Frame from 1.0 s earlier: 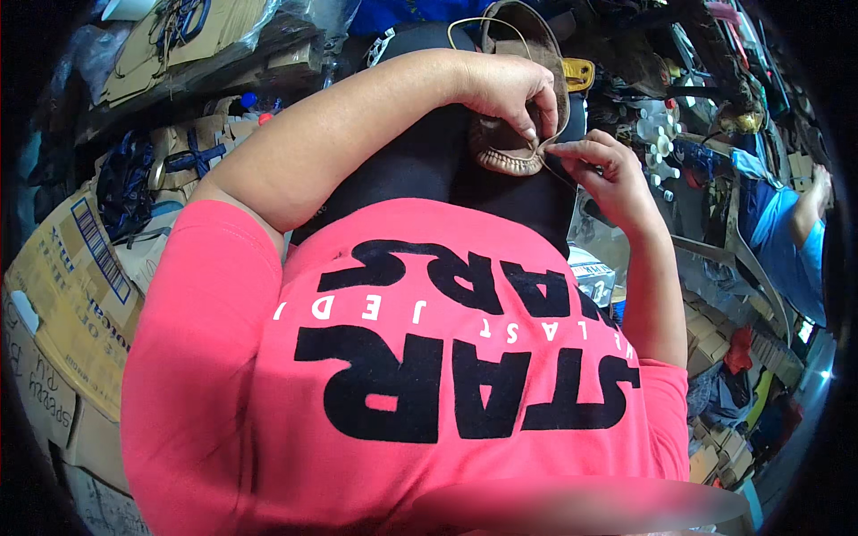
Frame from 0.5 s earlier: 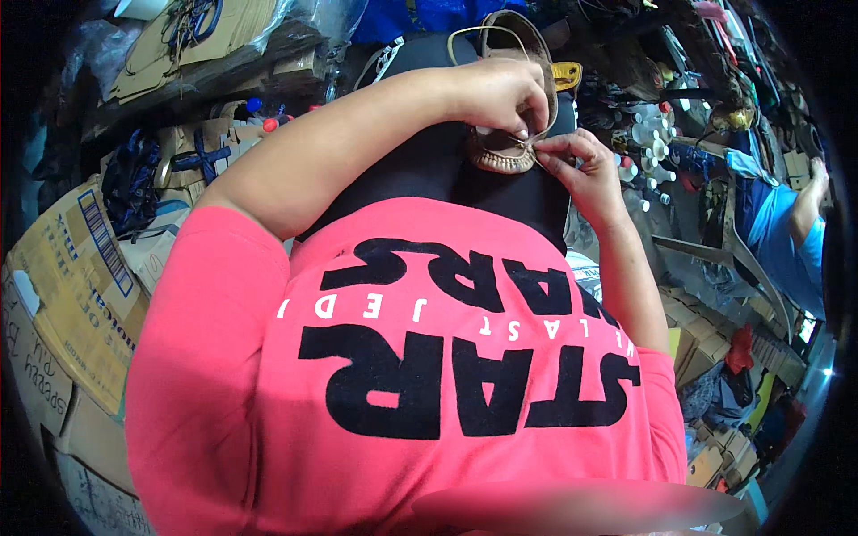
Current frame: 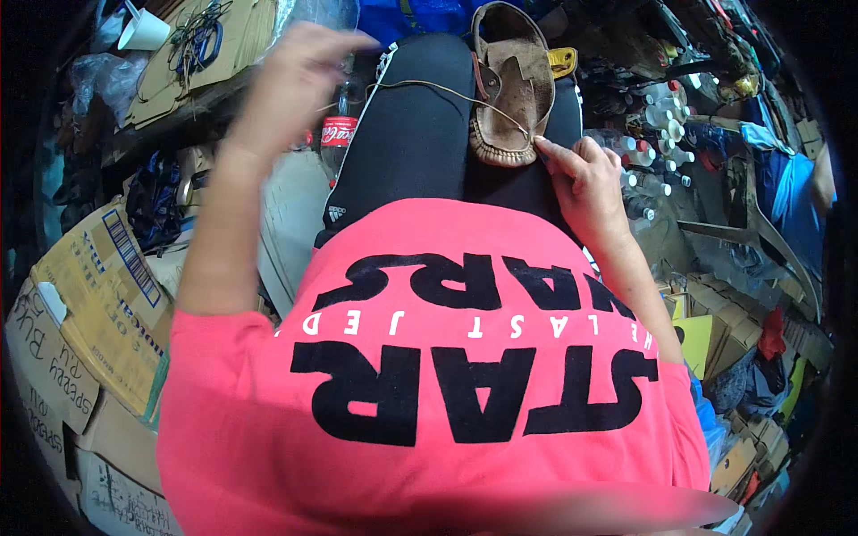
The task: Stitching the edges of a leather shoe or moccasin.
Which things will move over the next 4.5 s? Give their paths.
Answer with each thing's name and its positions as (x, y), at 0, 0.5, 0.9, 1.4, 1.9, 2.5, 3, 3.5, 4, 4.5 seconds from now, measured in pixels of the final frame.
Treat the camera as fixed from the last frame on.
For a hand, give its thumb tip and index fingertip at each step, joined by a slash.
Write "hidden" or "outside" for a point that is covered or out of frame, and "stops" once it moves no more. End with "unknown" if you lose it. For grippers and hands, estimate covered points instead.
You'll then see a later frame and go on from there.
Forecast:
tan stitching thread: (449, 90) (467, 114) (511, 127) (504, 112) (528, 104) (396, 105) (546, 144) (558, 134) (545, 152) (489, 93)
metal sewing needle: hidden (433, 85) (514, 123) (513, 133) hidden hidden (546, 132) (560, 125) (575, 118) (591, 111)
metal sewing needle: hidden hidden hidden hidden hidden hidden (516, 129) (502, 123) (484, 115) (460, 106)
left hand: (317, 68)/(349, 45) (407, 86)/(410, 82) (477, 127)/(490, 123) (485, 126)/(499, 125) (501, 126)/(512, 126) (506, 133)/(507, 122) (499, 124)/(496, 120) (509, 133)/(509, 132) (495, 130)/(501, 132) (429, 108)/(433, 102)
right hand: (554, 164)/(538, 144) (560, 169)/(538, 144) (562, 163)/(542, 142) (566, 154)/(539, 137) (567, 156)/(538, 136) (544, 145)/(535, 127) (553, 138)/(560, 137) (593, 130)/(599, 126) (552, 142)/(551, 136) (603, 128)/(599, 125)

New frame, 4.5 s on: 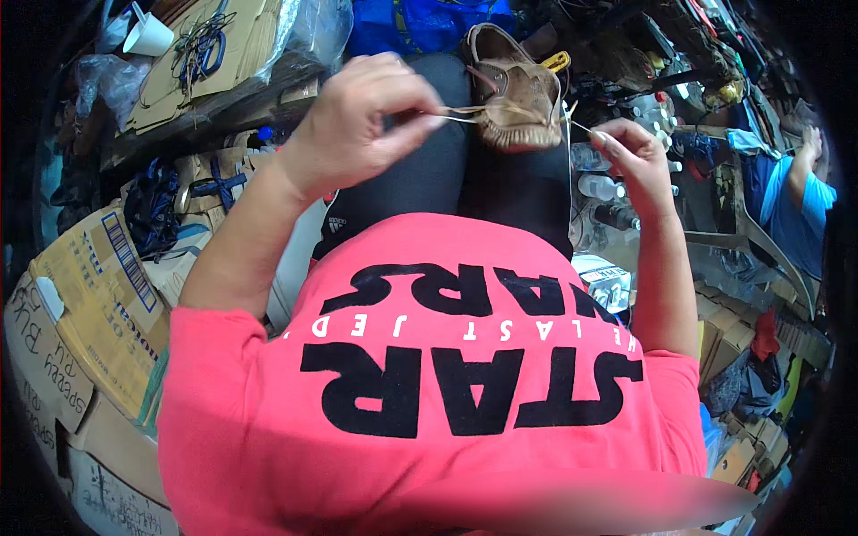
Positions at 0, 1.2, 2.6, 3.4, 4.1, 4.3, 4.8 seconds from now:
brown leather moccasin: (516, 91) (492, 96) (506, 99) (508, 97) (505, 101) (504, 100) (497, 107)
tan stitching thread: (485, 109) (443, 117) (488, 148) (499, 149) (398, 99) (429, 54) (488, 124)
left hand: (429, 120)/(432, 114) (291, 137)/(283, 135) (521, 147)/(525, 140) (510, 149)/(526, 149) (502, 145)/(516, 117) (481, 152)/(498, 106) (419, 43)/(416, 85)
right hand: (593, 143)/(589, 141) (629, 186)/(629, 188) (555, 161)/(545, 152) (546, 172)/(537, 157) (528, 165)/(526, 160) (540, 169)/(540, 165) (593, 188)/(594, 191)

